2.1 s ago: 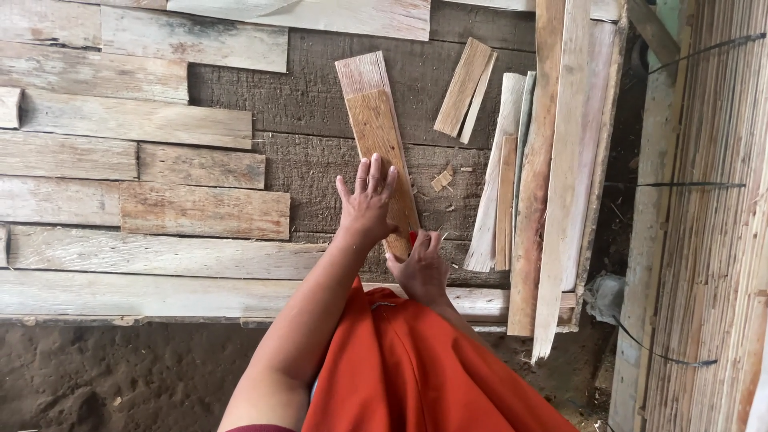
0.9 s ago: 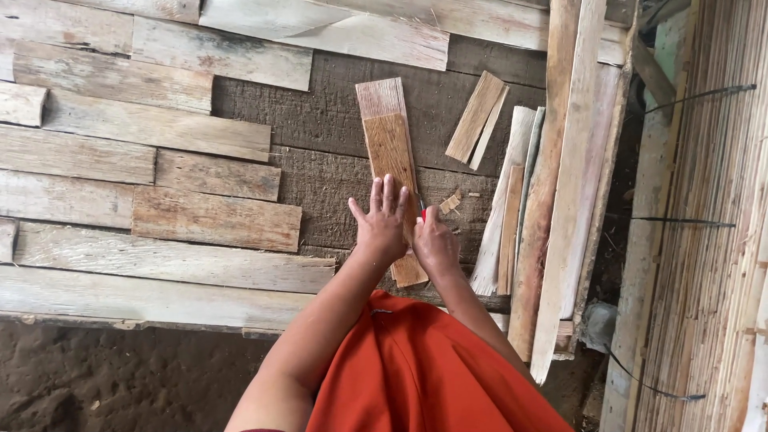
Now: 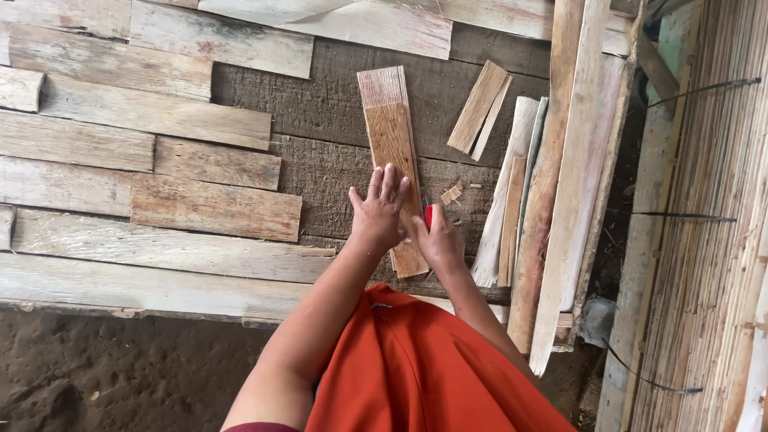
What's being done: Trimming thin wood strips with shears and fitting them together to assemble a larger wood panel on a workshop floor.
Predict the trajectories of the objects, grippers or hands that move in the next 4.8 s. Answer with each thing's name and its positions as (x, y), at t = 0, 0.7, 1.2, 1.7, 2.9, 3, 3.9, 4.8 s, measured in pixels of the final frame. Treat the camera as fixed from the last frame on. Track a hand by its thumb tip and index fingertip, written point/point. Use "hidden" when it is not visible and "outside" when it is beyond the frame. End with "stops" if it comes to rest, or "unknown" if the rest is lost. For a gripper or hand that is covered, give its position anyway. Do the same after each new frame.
red utility knife: (428, 217) (418, 243) (418, 244) (425, 207) (423, 207) (424, 207) (430, 249) (430, 244)
right hand: (414, 221)/(426, 216) (393, 262)/(423, 235) (395, 262)/(423, 235) (418, 214)/(425, 210) (417, 217)/(424, 214) (417, 220)/(425, 215) (428, 258)/(433, 255) (413, 227)/(421, 225)

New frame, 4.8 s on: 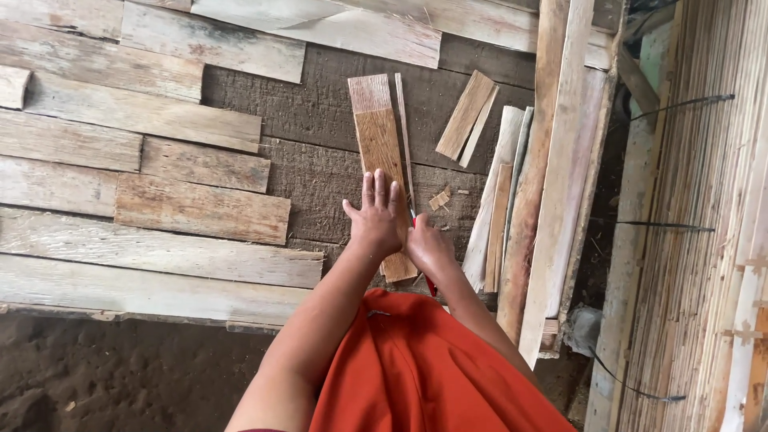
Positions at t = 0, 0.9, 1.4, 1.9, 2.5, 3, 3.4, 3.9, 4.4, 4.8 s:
red utility knife: (421, 248) (422, 273) (425, 287) (421, 225) (422, 238) (423, 258) (427, 251) (425, 241) (424, 244) (422, 250)
right hand: (404, 231)/(412, 229) (423, 284)/(426, 278) (422, 298)/(426, 295) (416, 234)/(425, 225) (406, 221)/(415, 218) (409, 243)/(417, 240) (408, 233)/(415, 234) (412, 223)/(418, 225) (406, 226)/(414, 226) (405, 232)/(415, 230)

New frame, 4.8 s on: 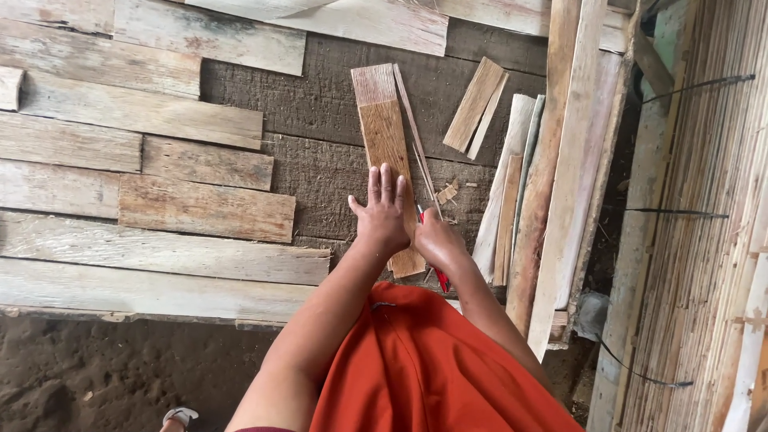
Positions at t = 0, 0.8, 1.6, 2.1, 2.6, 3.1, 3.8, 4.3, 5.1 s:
red utility knife: (431, 246) (437, 265) (435, 264) (433, 250) (422, 234) (429, 227) (462, 223) (435, 236) (429, 260)
orange-brown wood strip: (391, 188) (391, 187) (390, 186) (391, 187) (389, 178) (386, 178) (502, 163) (497, 168) (497, 168)
left hand: (408, 235)/(402, 180) (403, 241)/(402, 180) (404, 244)/(403, 180) (409, 246)/(404, 181) (378, 227)/(383, 189) (377, 223)/(380, 189) (370, 215)/(370, 184) (384, 203)/(360, 182) (362, 205)/(359, 181)
right hand: (413, 228)/(423, 225) (431, 271)/(440, 265) (420, 251)/(428, 247) (422, 266)/(436, 257) (399, 257)/(432, 240) (416, 251)/(435, 234) (453, 230)/(459, 226) (410, 236)/(420, 225) (400, 237)/(400, 217)

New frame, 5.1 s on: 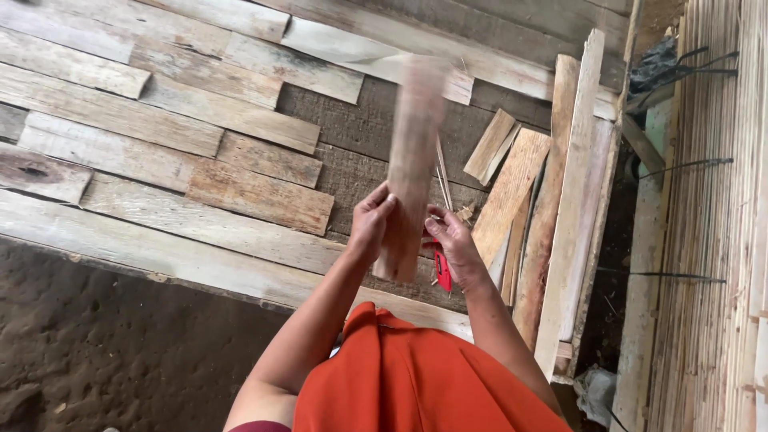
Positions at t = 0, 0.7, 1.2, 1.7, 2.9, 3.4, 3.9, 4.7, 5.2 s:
red utility knife: (442, 266) (437, 255) (434, 247) (434, 247) (434, 247) (434, 247) (454, 245) (436, 189) (428, 144)
pale pinkish wood strip: (410, 168) (398, 148) (373, 127) (371, 128) (378, 145) (392, 204) (403, 212) (403, 204) (403, 194)
left hand: (393, 197)/(393, 179) (268, 150)/(263, 124) (266, 127)/(265, 90) (272, 113)/(272, 84) (355, 158)/(359, 140) (384, 217)/(383, 207) (398, 226)/(393, 213) (396, 197)/(381, 195) (409, 194)/(401, 152)
right hand: (423, 221)/(424, 210) (404, 152)/(405, 157) (378, 131)/(378, 138) (375, 130)/(373, 138) (383, 125)/(388, 125) (432, 245)/(447, 229) (446, 231)/(450, 219) (428, 175)/(430, 181) (415, 156)/(428, 152)

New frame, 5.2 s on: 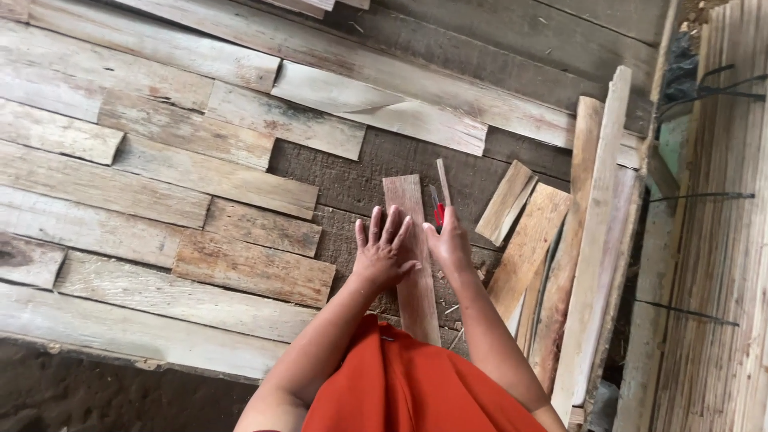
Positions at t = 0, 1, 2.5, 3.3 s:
red utility knife: (440, 220) (439, 263) (464, 182) (451, 158)
pale pinkish wood strip: (412, 262) (410, 258) (465, 181) (450, 156)
left hand: (419, 268)/(409, 219) (398, 246)/(396, 212) (355, 184)/(353, 151) (364, 157)/(363, 136)
right hand: (425, 226)/(439, 219) (425, 269)/(442, 254) (472, 207)/(469, 163) (462, 183)/(459, 139)

